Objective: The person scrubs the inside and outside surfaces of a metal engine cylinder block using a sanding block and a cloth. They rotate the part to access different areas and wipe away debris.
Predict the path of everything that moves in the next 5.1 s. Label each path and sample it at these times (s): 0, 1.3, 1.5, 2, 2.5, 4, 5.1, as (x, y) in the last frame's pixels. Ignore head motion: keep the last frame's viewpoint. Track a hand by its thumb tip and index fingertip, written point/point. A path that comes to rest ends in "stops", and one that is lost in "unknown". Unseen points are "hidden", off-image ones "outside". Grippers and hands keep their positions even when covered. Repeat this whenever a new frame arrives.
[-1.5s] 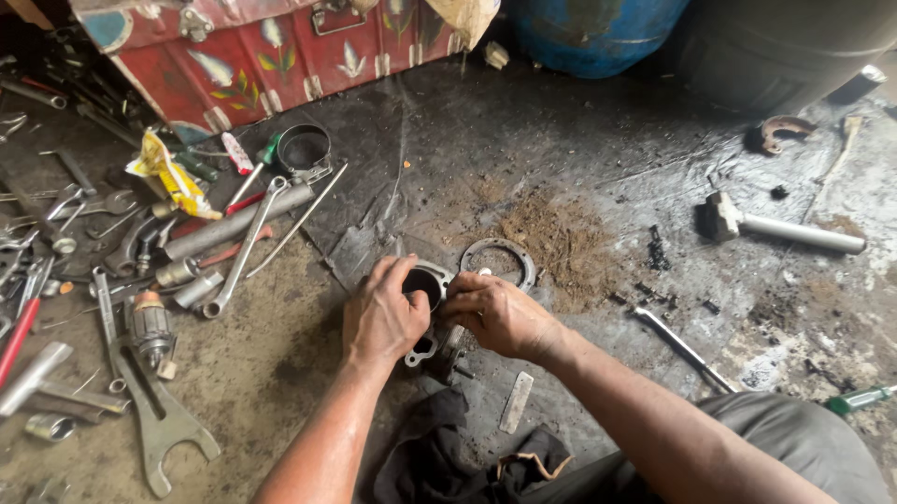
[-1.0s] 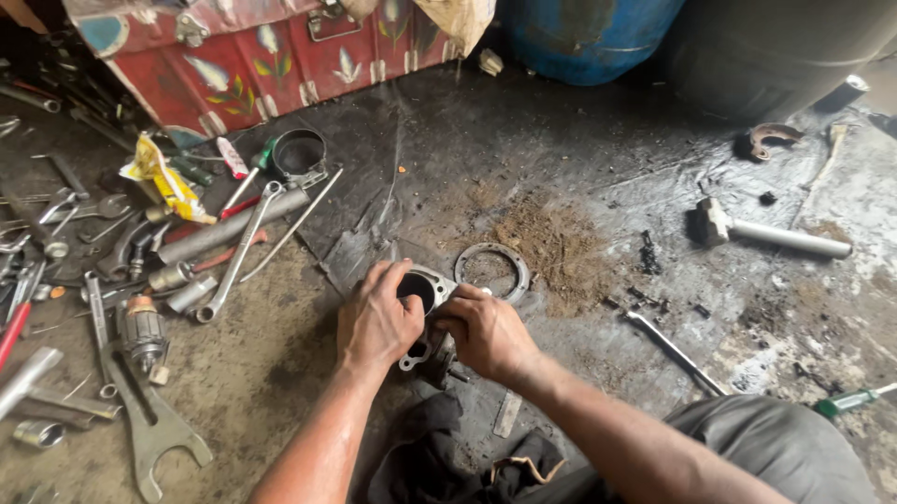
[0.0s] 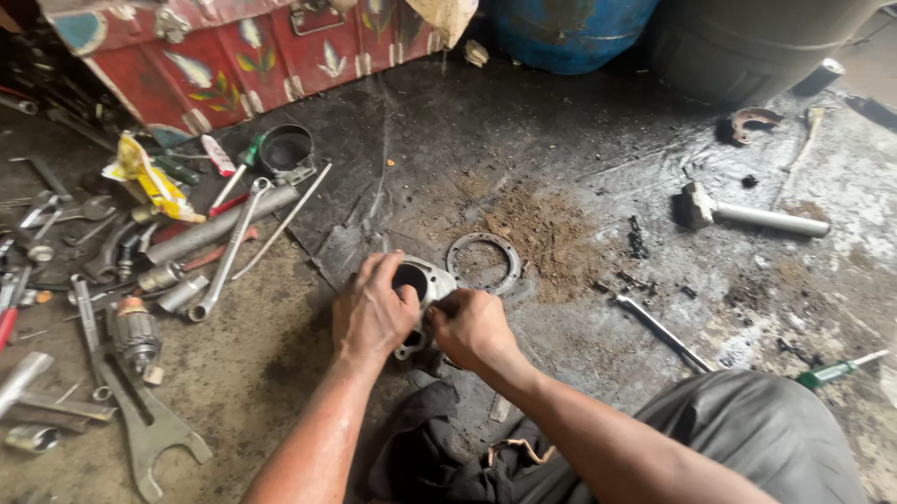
black and tan cloth: (446, 445) (446, 445) (446, 445) (473, 387) (438, 434) (478, 410) (478, 410)
reddish-brown sanding block: (437, 311) (448, 319) (472, 352) (495, 349) (520, 347) (508, 353) (461, 279)
left hand: (399, 287)/(392, 257) (399, 287)/(393, 255) (395, 289)/(391, 256) (404, 282)/(397, 256) (398, 278)/(392, 254) (399, 281)/(392, 254) (434, 297)/(398, 255)
right hand: (434, 310)/(440, 314) (439, 318)/(446, 325) (464, 356)/(465, 359) (463, 318)/(455, 321) (441, 381)/(452, 383) (516, 386)/(498, 350) (449, 275)/(457, 281)

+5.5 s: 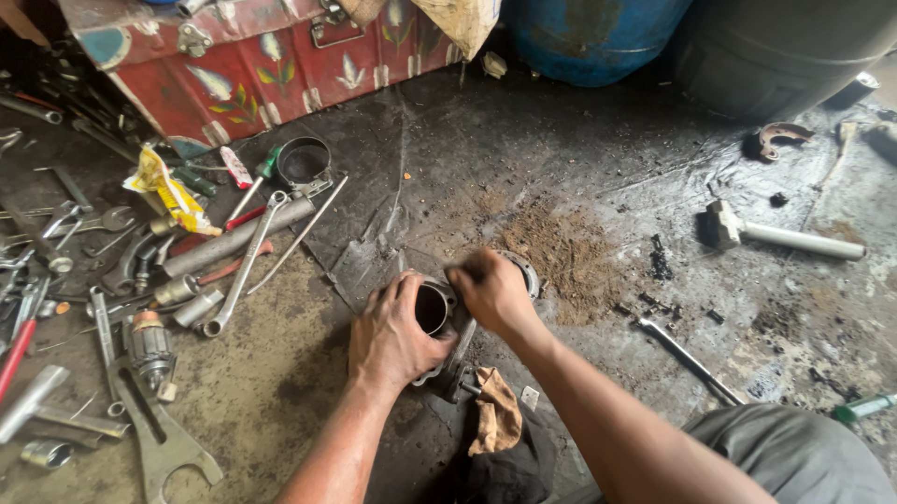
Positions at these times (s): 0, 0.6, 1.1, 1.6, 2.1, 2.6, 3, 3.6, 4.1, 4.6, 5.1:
metal engine cylinder block: (433, 322) (435, 322) (436, 322) (437, 332) (439, 341) (441, 341) (442, 342) (442, 341) (442, 343) (443, 335) (443, 325)
reddish-brown sanding block: (471, 272) (482, 301) (480, 317) (518, 304) (504, 316) (500, 311) (493, 291) (505, 316) (500, 303) (511, 300) (511, 298)
left hand: (454, 322)/(420, 280) (450, 327)/(421, 285) (454, 323)/(418, 275) (455, 329)/(412, 284) (468, 362)/(445, 291) (464, 358)/(441, 295) (464, 358)/(441, 297) (467, 354)/(439, 298) (462, 358)/(439, 299) (462, 327)/(439, 289) (459, 321)/(430, 292)
right hand: (451, 273)/(461, 271) (467, 305)/(472, 301) (464, 309)/(473, 313) (509, 284)/(507, 293) (483, 308)/(490, 313) (479, 306)/(486, 307) (468, 293)/(478, 289) (485, 315)/(491, 315) (476, 296)/(484, 297) (489, 294)/(500, 299) (488, 296)/(495, 301)

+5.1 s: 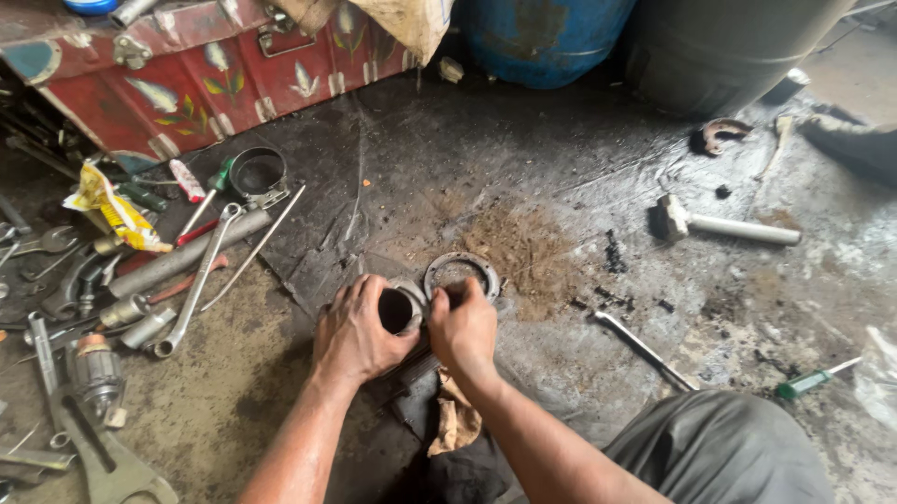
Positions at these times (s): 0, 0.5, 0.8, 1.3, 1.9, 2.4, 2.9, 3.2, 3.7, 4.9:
reddish-brown sanding block: (453, 294) (485, 394) (504, 401) (539, 415) stops
flat metal scraper blade: hidden hidden hidden (525, 399) (454, 298) (439, 299) (436, 292) (436, 292) (453, 284) (438, 293)
left hand: (415, 321)/(385, 294) (418, 328)/(385, 286) (401, 301)/(376, 292) (416, 308)/(376, 284) (421, 319)/(379, 273) stops
right hand: (442, 295)/(451, 299) (491, 385)/(487, 369) (509, 405)/(477, 376) (534, 393)/(537, 366) (458, 307)/(452, 289) (445, 293)/(436, 283) (442, 288)/(435, 276) (441, 290)/(435, 279) (464, 283)/(456, 288) (446, 304)/(433, 288)

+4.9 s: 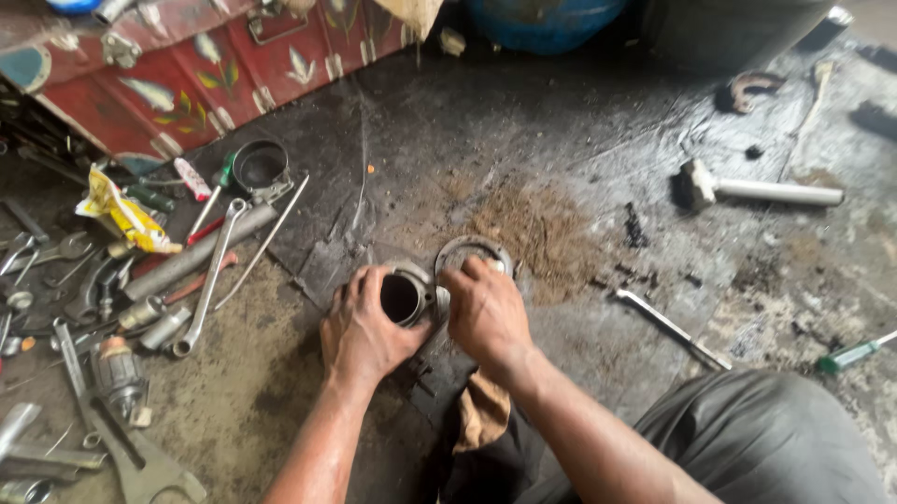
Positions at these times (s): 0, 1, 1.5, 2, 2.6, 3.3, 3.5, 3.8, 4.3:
black and tan cloth: (488, 434) (495, 431) (428, 289) (445, 249) (460, 294) (419, 232) (411, 264) (393, 468) (414, 407)
flat metal scraper blade: (443, 295) (561, 363) stops
left hand: (428, 320)/(383, 269) (397, 296)/(384, 273) (385, 299)/(377, 277) (386, 302)/(379, 278) (382, 303)/(383, 280) (388, 302)/(366, 267) (379, 308)/(355, 258) (378, 302)/(376, 272) (381, 306)/(382, 279)
right hand: (457, 299)/(443, 282) (512, 399)/(516, 375) (439, 318)/(448, 272) (435, 259)/(447, 248) (467, 275)/(471, 295) (415, 214)/(404, 236) (400, 264)/(399, 255) (426, 398)/(418, 378) (384, 423)/(411, 368)

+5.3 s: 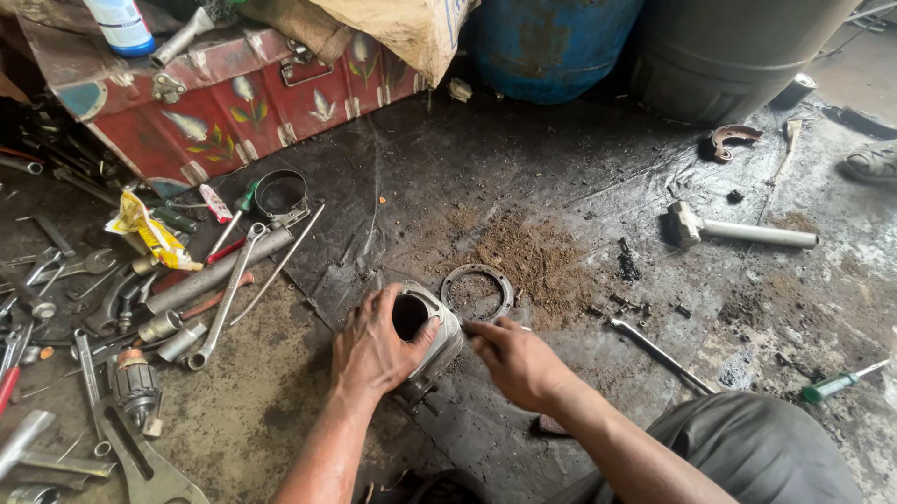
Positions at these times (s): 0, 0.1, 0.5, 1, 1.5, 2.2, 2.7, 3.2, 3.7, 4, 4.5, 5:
flat metal scraper blade: (467, 330) (459, 332) (449, 319) (452, 315) (466, 297) (459, 305) (464, 317) (465, 296) (459, 299) (461, 297) (461, 305) (459, 316)
left hand: (434, 321)/(392, 282) (428, 317)/(393, 285) (427, 355)/(398, 281) stops
right hand: (473, 338)/(469, 324) (456, 342)/(468, 325) (454, 338)/(463, 333) (458, 332)/(468, 331) (462, 310)/(456, 296) (460, 321)/(453, 305) (459, 332)/(448, 322) (462, 312)/(452, 297) (461, 309)/(455, 305) (459, 308)/(452, 309) (461, 312)/(454, 309) (463, 323)/(452, 326)

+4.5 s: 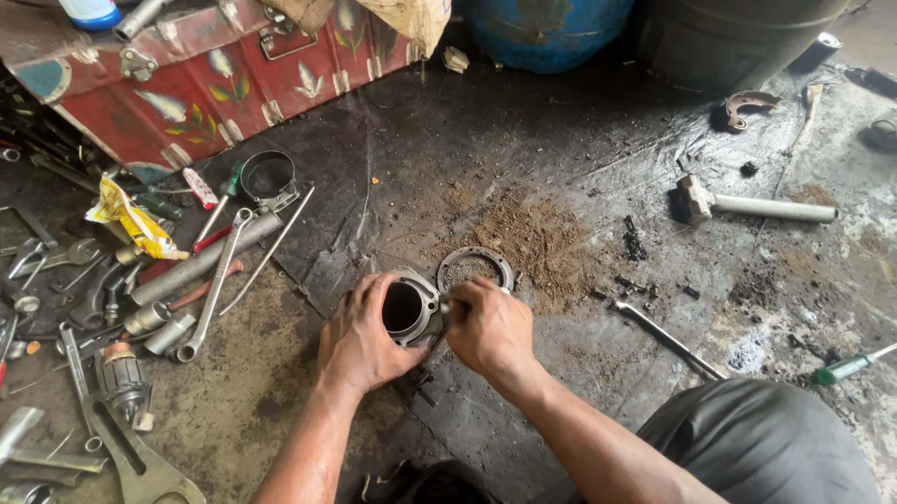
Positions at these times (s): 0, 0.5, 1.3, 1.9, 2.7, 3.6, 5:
metal engine cylinder block: (409, 316) (410, 314) (416, 331) (421, 334) (420, 334) (418, 335) (425, 336)
left hand: (425, 343)/(390, 270) (424, 344)/(389, 270) (443, 330)/(380, 301) (443, 336)/(386, 286) (442, 329)/(390, 288) (439, 332)/(387, 287) (436, 317)/(396, 288)

